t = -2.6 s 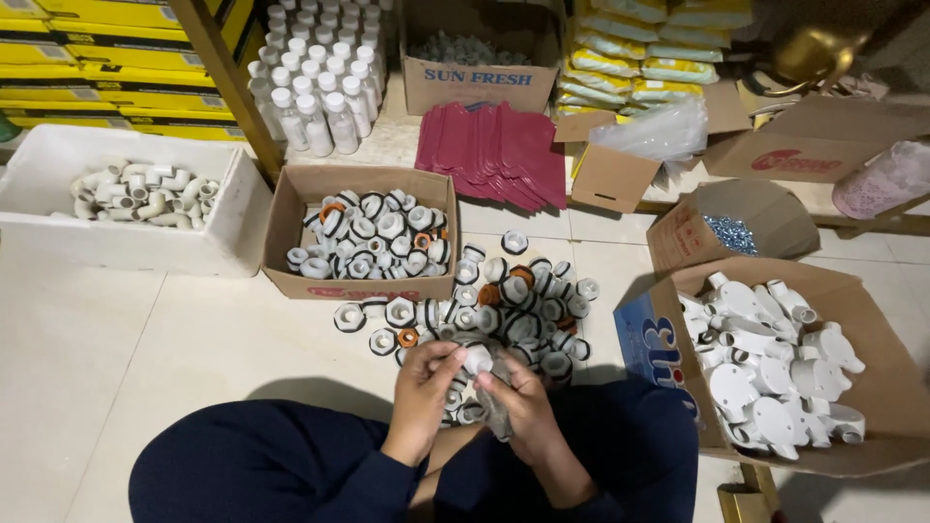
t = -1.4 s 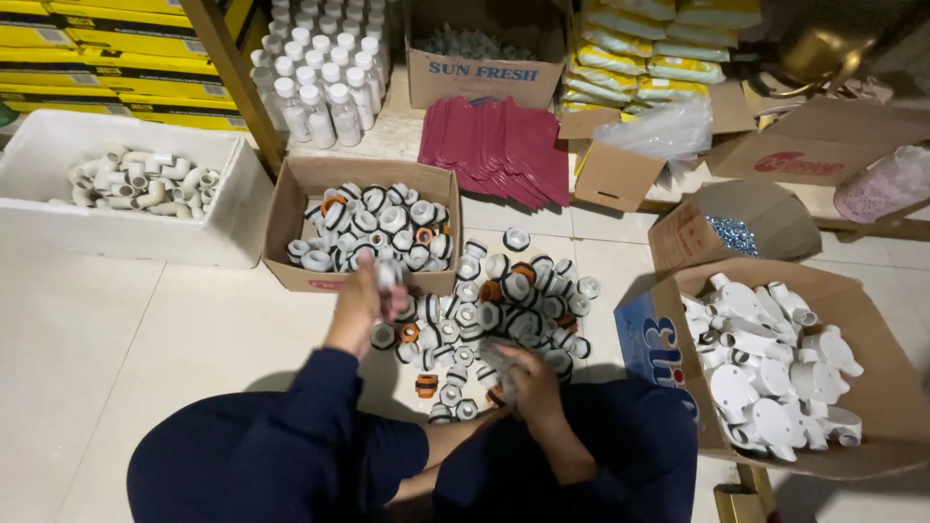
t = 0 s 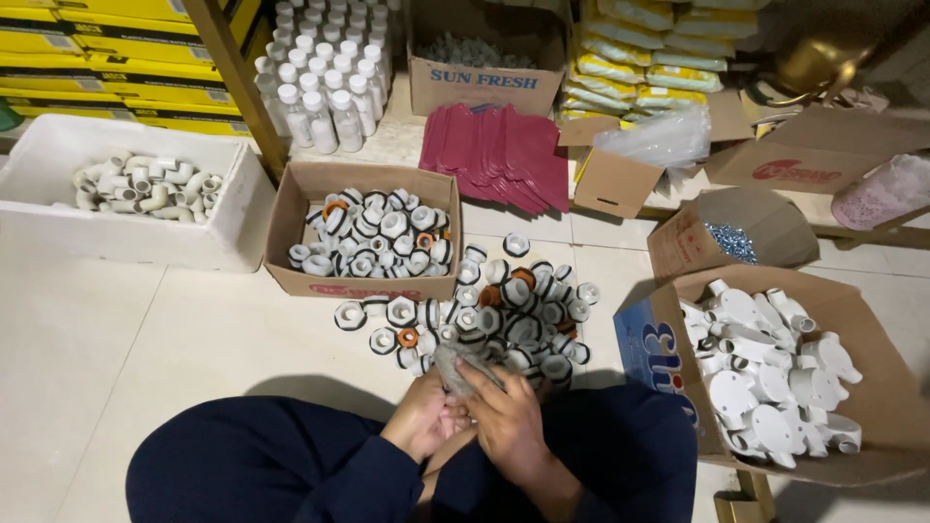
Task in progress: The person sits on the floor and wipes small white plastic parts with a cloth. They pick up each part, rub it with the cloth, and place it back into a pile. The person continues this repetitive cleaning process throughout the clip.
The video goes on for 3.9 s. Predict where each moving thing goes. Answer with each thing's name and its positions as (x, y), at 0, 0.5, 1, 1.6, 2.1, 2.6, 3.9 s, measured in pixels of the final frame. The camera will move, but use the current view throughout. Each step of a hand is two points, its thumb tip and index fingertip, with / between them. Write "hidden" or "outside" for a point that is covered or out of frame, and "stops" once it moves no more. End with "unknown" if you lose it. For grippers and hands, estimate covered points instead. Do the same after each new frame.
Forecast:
grey cloth: (462, 369) (494, 372) (506, 364) (518, 359) (510, 358) (506, 365) (498, 355)
white plastic fitting: (452, 389) (463, 370) (459, 370) (380, 272) hidden hidden hidden
orange plastic fitting: (426, 386) (426, 386) (426, 386) (426, 386) (432, 384) (437, 381) (436, 343)
left hand: (443, 352)/(457, 371) (456, 345)/(465, 371) (429, 347)/(476, 356) (356, 251)/(386, 277) (435, 367)/(418, 387) (450, 387)/(431, 389) (462, 354)/(447, 318)
right hand: (474, 401)/(457, 400) (486, 375)/(482, 355) (504, 375)/(499, 354) (520, 345)/(518, 344) (504, 349)/(513, 348) (502, 352)/(510, 349) (521, 327)/(502, 321)

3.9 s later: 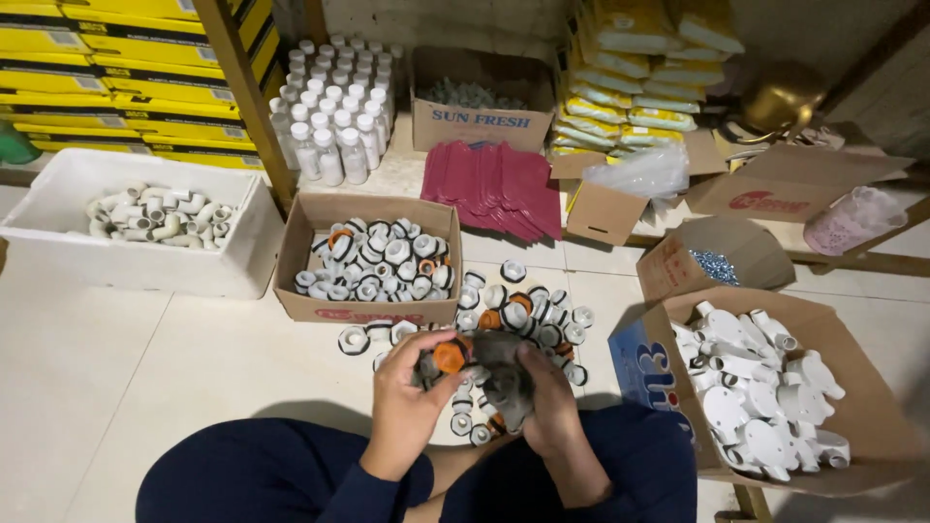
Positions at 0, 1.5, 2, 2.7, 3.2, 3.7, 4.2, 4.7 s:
grey cloth: (501, 375) (489, 355) (502, 354) (506, 350) (451, 324) (492, 316) (503, 332) (509, 322)
orange plastic fitting: (449, 356) (413, 336) (392, 265) stops
large white hex fitting: (353, 340) (353, 340) (352, 342) (431, 356) (446, 352) (479, 338) stops
left hand: (470, 370)/(455, 335) (400, 321)/(411, 348) (344, 345)/(340, 344) (420, 350)/(425, 359) (431, 336)/(453, 342) (451, 337)/(471, 343) (451, 316)/(481, 332) (445, 315)/(480, 336)
right hand: (523, 347)/(504, 342) (500, 366)/(491, 353) (502, 349)/(503, 337) (512, 345)/(509, 336) (463, 361)/(446, 330) (500, 332)/(490, 315) (479, 353)/(477, 324) (512, 331)/(510, 320)

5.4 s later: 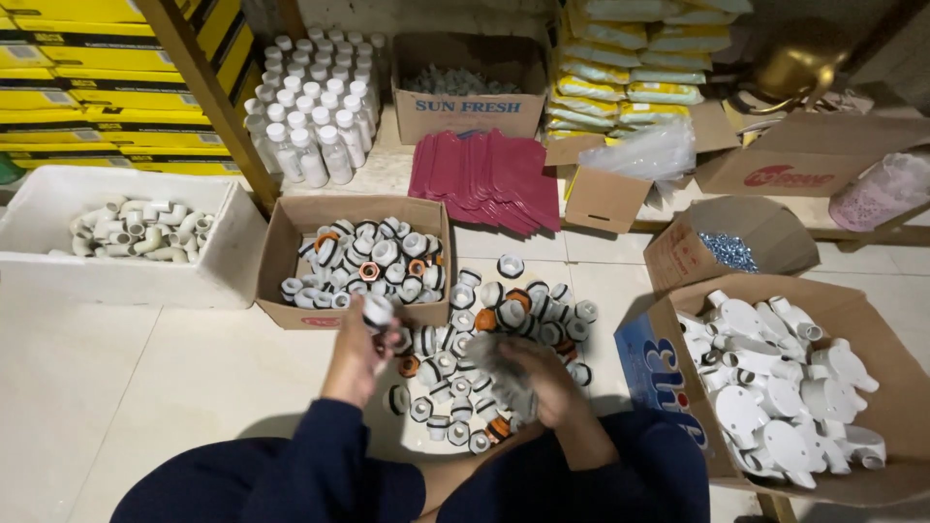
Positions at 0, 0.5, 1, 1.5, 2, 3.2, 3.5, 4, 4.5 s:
grey cloth: (501, 370) (494, 364) (493, 367) (447, 372) (475, 389) (483, 370) (504, 355) (478, 371) (439, 359)
large white hex fitting: (378, 312) (312, 264) stops
white hex fitting: (398, 398) (398, 398) (408, 385) (440, 379) (453, 356) (429, 336) (364, 290) hidden hidden
white plastic fitting: (421, 408) (421, 408) (421, 408) (421, 408) (421, 408) (421, 408) (421, 408) (419, 404) (434, 379)
left hand: (355, 294)/(391, 305) (380, 338)/(378, 350) (421, 372)/(408, 382) (433, 348)/(452, 371) (418, 330)/(456, 328) (393, 305)/(429, 338) (378, 290)/(376, 295) (413, 409)/(417, 391) (424, 348)/(434, 362)
right hand: (504, 346)/(480, 345) (498, 339)/(495, 339) (494, 341)/(490, 341) (443, 393)/(440, 375) (460, 367)/(454, 346) (491, 360)/(466, 339) (514, 338)/(511, 330) (483, 357)/(484, 341) (458, 384)/(434, 352)

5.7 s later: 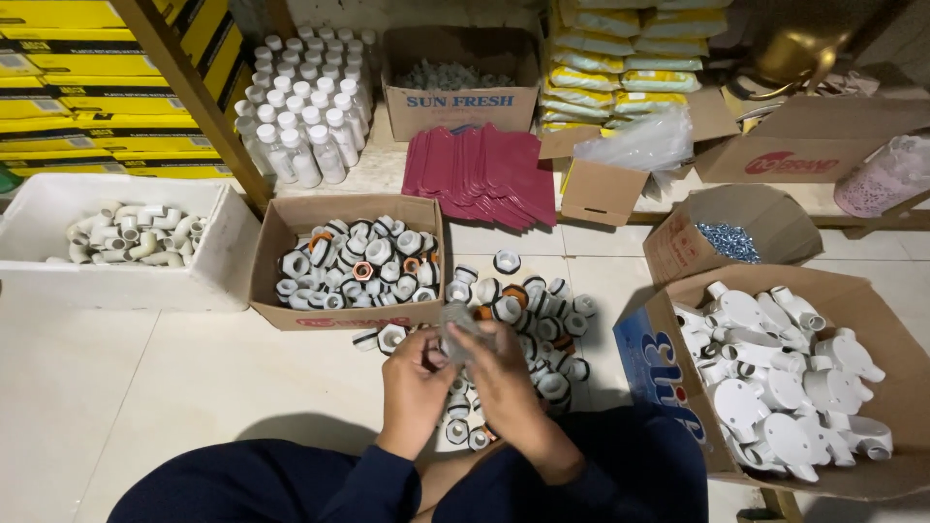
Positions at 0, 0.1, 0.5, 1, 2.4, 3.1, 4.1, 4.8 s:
grey cloth: (458, 331) (455, 330) (498, 321) (485, 338) (438, 341) (490, 325) stops
white plastic fitting: (437, 353) (436, 347) (361, 289) hidden hidden hidden hidden hidden
white plastic fitting: (434, 419) (434, 419) (434, 419) (432, 409) (439, 369) (353, 290) hidden hidden
left hand: (455, 361)/(453, 341) (449, 357)/(444, 330) (389, 291)/(354, 278) (427, 415)/(422, 390) (426, 331)/(451, 359) (342, 274)/(346, 279) (441, 334)/(460, 336) (434, 318)/(462, 320)
right hand: (473, 359)/(452, 329) (480, 356)/(448, 330) (515, 334)/(496, 315) (493, 340)/(481, 323) (449, 361)/(430, 345) (509, 337)/(487, 319) (498, 335)/(482, 312) (489, 342)/(481, 312)

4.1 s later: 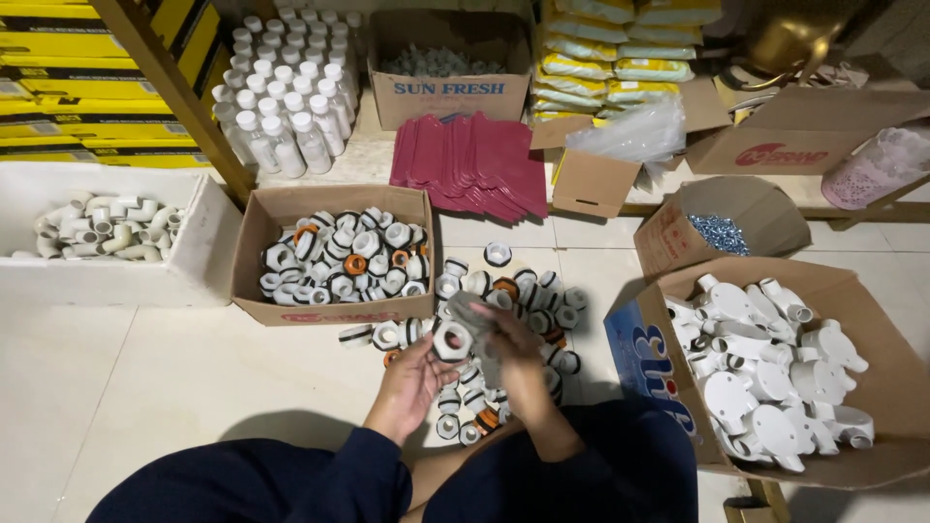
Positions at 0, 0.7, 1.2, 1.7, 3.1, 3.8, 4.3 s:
grey cloth: (478, 328) (479, 327) (455, 329) (439, 330) (483, 349) (474, 354) (441, 362)
large white hex fitting: (452, 341) (448, 335) (442, 343) (438, 349) (351, 289) stops
left hand: (431, 333)/(451, 334) (425, 318)/(453, 320) (425, 318)/(459, 320) (422, 314)/(458, 330) (388, 317)/(383, 317) (430, 348)/(434, 343) (423, 351)/(439, 371)
right hand: (489, 334)/(474, 311) (481, 343)/(473, 312) (454, 356)/(445, 328) (457, 363)/(441, 335) (488, 315)/(484, 329) (481, 328)/(469, 323) (424, 378)/(439, 364)

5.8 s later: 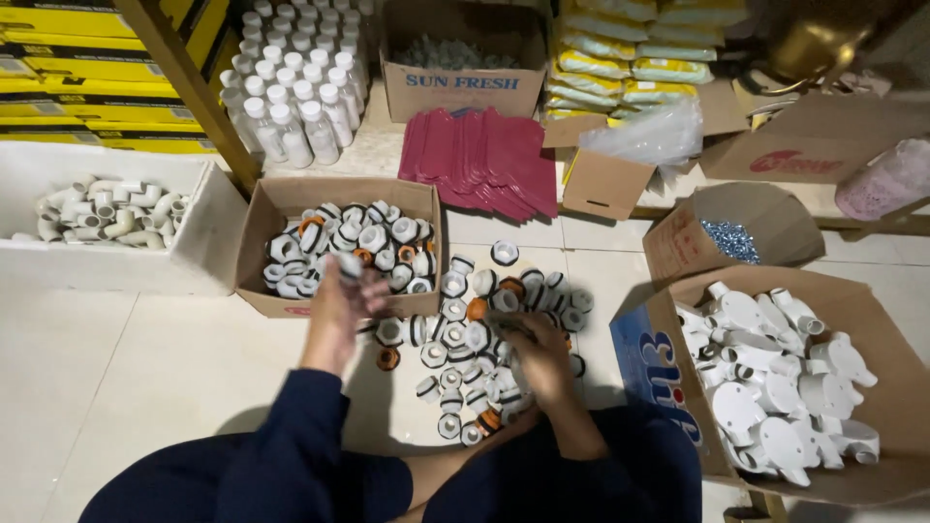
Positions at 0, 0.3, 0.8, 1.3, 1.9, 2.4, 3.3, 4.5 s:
grey cloth: (511, 328) (495, 331) (496, 339) (490, 342) (445, 348) (478, 363) (468, 320) (507, 348)
large white hex fitting: hidden hidden (369, 329) (427, 337) (441, 315) (452, 343) (450, 348) hidden
left hand: (324, 253)/(362, 265) (343, 299)/(334, 299) (371, 355)/(353, 330) (400, 322)/(434, 332) (413, 313)/(438, 323) (426, 322)/(468, 339) (430, 318)/(464, 330) (398, 368)/(395, 352)
right hand: (503, 324)/(499, 311) (489, 330)/(493, 316) (483, 332)/(490, 320) (484, 332)/(482, 317) (456, 369)/(435, 349) (471, 347)/(458, 325) (467, 353)/(460, 318) (517, 329)/(517, 339)

